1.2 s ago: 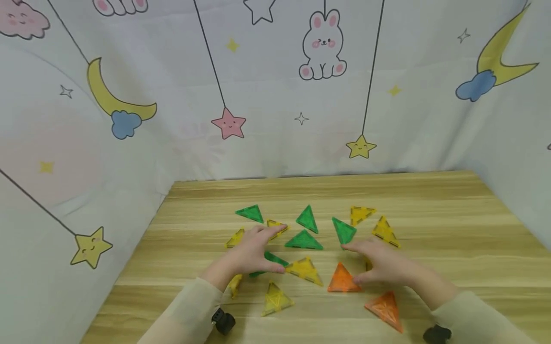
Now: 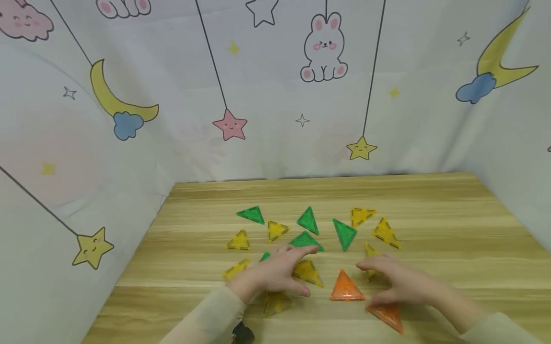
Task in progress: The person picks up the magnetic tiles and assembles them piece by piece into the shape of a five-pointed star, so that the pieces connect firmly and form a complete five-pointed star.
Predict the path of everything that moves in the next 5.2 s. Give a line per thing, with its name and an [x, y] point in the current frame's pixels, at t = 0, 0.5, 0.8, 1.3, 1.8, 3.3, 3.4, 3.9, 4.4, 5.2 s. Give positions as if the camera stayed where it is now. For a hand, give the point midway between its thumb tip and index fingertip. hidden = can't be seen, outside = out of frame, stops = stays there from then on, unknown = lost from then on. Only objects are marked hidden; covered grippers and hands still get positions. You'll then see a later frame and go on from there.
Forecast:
orange triangular magnetic tile: [345, 289] [345, 289] [347, 290] [345, 297] [341, 300] [339, 308] [339, 308] [338, 308] [331, 307] [317, 301]
orange triangular magnetic tile: [387, 313] [387, 313] [386, 312] [385, 312] [373, 312] [359, 309] [358, 310] [357, 310] [349, 311] [334, 309]
yellow equilateral triangle magnetic tile: [275, 303] [275, 303] [275, 303] [275, 303] [275, 303] [275, 303] [275, 303] [275, 303] [278, 302] [296, 306]
left hand: [310, 267] [335, 280] [343, 287] [342, 291] [338, 296] [318, 293] [314, 294] [286, 289] [276, 297] [292, 301]
right hand: [356, 281] [375, 301] [378, 312] [374, 308] [366, 302] [348, 300] [347, 301] [341, 305] [333, 305] [317, 302]

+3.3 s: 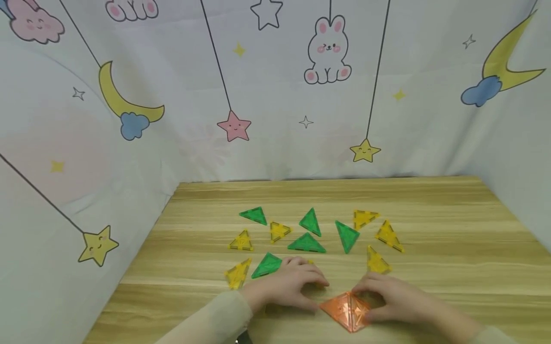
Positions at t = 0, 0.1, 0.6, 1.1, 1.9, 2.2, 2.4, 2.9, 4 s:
orange triangular magnetic tile: [340, 310] [340, 310] [339, 310] [332, 309] [318, 302] stops
orange triangular magnetic tile: [360, 312] [359, 312] [358, 312] [350, 313] [335, 311] stops
yellow equilateral triangle magnetic tile: [278, 301] [278, 301] [278, 301] [280, 303] [297, 307] stops
yellow right triangle magnetic tile: [310, 264] [310, 264] [310, 264] [310, 264] [310, 264] [310, 264] [310, 264] [312, 269] [333, 263]
left hand: [319, 294] [315, 295] [287, 290] [277, 297] [293, 302] [296, 302] [295, 302] [295, 302] [287, 268]
right hand: [349, 302] [348, 302] [342, 307] [334, 307] [318, 303] [314, 302] [314, 292] [321, 279] [329, 284]

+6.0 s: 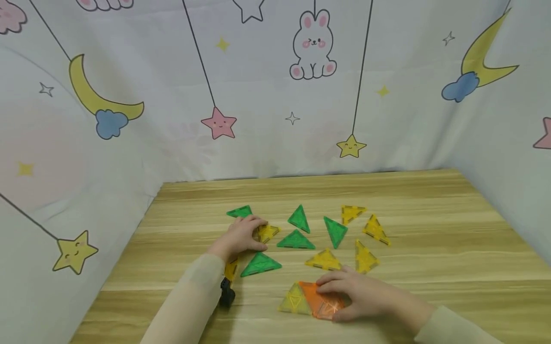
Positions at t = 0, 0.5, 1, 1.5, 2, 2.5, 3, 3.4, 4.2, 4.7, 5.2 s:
orange triangular magnetic tile: [313, 294] [313, 294] [312, 293] [308, 285] [308, 284] [307, 283] [308, 283] [308, 281] [311, 281] [310, 281] [312, 286]
orange triangular magnetic tile: [330, 308] [329, 308] [328, 306] [322, 300] [321, 298] [320, 297] [320, 297] [320, 296] [324, 302] [323, 300] [325, 308]
yellow equilateral triangle magnetic tile: [294, 301] [295, 301] [293, 297] [289, 288] [291, 286] stops
yellow equilateral triangle magnetic tile: [267, 232] [265, 231] [270, 244] [269, 273] [275, 295] [277, 301] [282, 307] [285, 306] stops
left hand: [264, 233] [262, 232] [265, 244] [263, 272] [270, 294] [271, 300] [277, 304] [278, 302] [278, 299] [278, 299] [276, 295]
right hand: [318, 301] [318, 300] [317, 299] [310, 291] [310, 290] [310, 290] [310, 289] [310, 289] [312, 287] [312, 285] [315, 290]

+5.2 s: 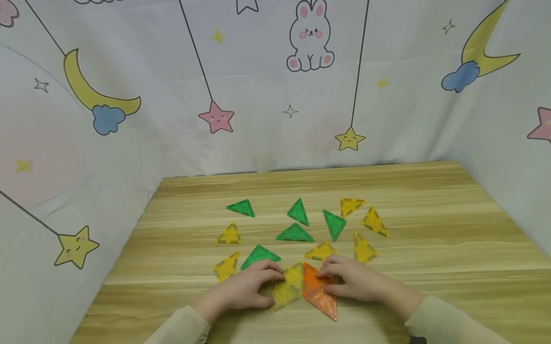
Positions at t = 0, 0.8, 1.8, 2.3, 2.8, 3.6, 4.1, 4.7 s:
yellow equilateral triangle magnetic tile: [230, 235] [230, 235] [229, 235] [230, 234] [231, 234] [241, 238] [281, 281] [297, 305]
left hand: [276, 288] [275, 288] [224, 232] [233, 232] [235, 231] [246, 236] [282, 277] [299, 303]

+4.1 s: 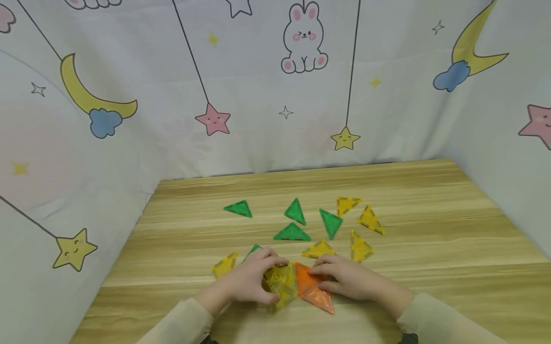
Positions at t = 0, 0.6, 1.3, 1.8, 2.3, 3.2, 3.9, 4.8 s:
orange triangular magnetic tile: [319, 297] [321, 298] [322, 297] [323, 297] [318, 290] hidden [313, 284] [315, 285]
yellow equilateral triangle magnetic tile: [278, 279] [294, 303] [301, 314] [302, 311] [302, 308] [303, 309] [311, 308] [314, 307]
left hand: [279, 276] [296, 301] [303, 312] [296, 297] [288, 287] stops
right hand: [307, 277] [307, 276] [307, 276] [306, 276] [300, 293] [296, 307] [308, 308] [310, 298]

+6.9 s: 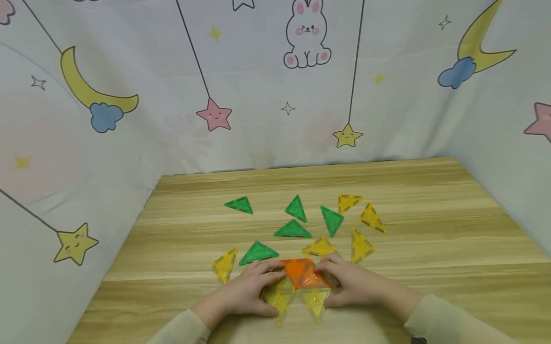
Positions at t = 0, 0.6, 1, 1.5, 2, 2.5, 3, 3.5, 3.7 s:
green triangular magnetic tile: [257, 252] [257, 252] [257, 252] [257, 252] [257, 253] [254, 252] [252, 258] [240, 262] [240, 262]
right hand: [311, 284] [312, 286] [310, 281] [287, 259] [260, 247] [253, 249] [253, 252] [245, 260] [246, 259]

